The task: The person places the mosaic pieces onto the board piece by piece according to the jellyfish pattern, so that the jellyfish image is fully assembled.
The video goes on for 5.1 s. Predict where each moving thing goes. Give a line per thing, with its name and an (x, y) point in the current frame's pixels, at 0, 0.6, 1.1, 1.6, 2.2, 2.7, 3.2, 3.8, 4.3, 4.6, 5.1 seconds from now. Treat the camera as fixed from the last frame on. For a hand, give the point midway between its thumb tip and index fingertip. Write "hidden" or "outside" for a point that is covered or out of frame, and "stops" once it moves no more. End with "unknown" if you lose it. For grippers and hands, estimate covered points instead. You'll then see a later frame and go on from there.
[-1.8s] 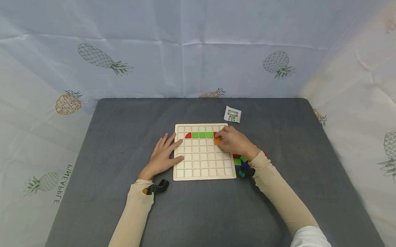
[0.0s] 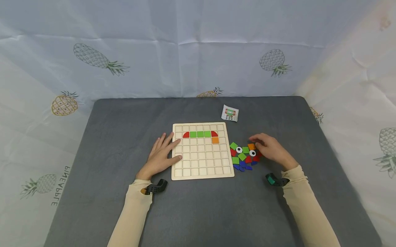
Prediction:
red quarter-circle tile: (259, 152) (260, 152) (262, 152) (251, 142) (227, 137) (218, 145) (215, 147) stops
right hand: (254, 142) (261, 152) (262, 155) (253, 142) (229, 135) (220, 142) (217, 146) (216, 147) (216, 144) (228, 137) (243, 137)

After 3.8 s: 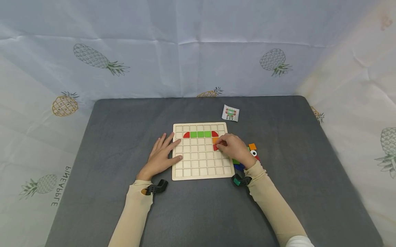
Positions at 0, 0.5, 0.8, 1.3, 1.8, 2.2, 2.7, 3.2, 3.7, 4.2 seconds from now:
white round eye tile: (239, 150) (239, 150) (239, 150) (239, 150) (239, 150) (239, 150) (240, 147) (233, 138) (219, 133) (209, 137)
right hand: (217, 147) (216, 144) (229, 137) (243, 137) (242, 146) (241, 150) (240, 149) (234, 137) (220, 132) (209, 137)

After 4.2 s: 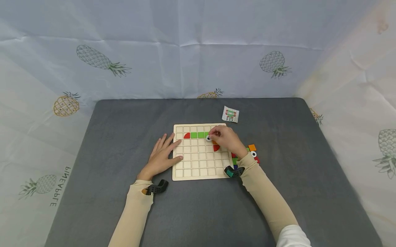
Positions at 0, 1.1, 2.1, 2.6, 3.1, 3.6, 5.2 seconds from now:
white round eye tile: (254, 154) (254, 154) (254, 154) (254, 154) (253, 154) (244, 144) (194, 142)
right hand: (209, 137) (214, 135) (246, 141) (255, 153) (253, 155) (242, 146) (191, 144)

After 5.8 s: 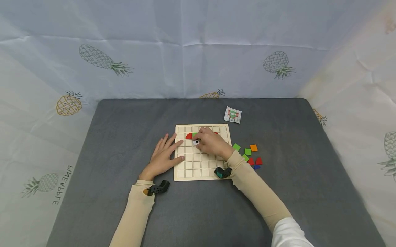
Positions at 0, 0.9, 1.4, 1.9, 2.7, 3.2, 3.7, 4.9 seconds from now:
green square tile: (237, 147) (237, 147) (237, 147) (237, 147) (237, 147) (237, 147) (236, 148) (227, 142)
right hand: (194, 144) (194, 144) (196, 145) (206, 141) (234, 139) (237, 145) (236, 149) (225, 144)

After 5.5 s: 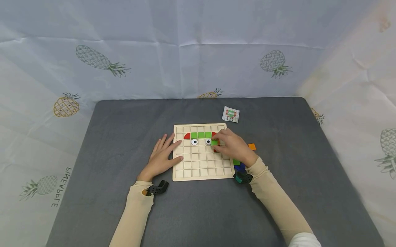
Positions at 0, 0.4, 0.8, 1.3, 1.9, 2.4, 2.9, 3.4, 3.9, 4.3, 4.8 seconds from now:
right hand: (212, 145) (208, 148) (208, 149) (207, 150) (210, 149) (223, 143) (247, 140) (254, 145) (248, 151) (247, 151) (245, 146)

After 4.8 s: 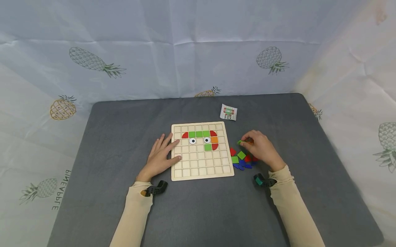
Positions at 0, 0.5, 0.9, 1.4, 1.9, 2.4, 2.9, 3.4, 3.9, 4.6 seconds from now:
green square tile: (240, 143) (229, 133) (219, 135) (206, 139) (200, 146) stops
right hand: (243, 143) (232, 135) (220, 135) (205, 138) (199, 145) (198, 147) (207, 145) (235, 143) (238, 141) (242, 154)

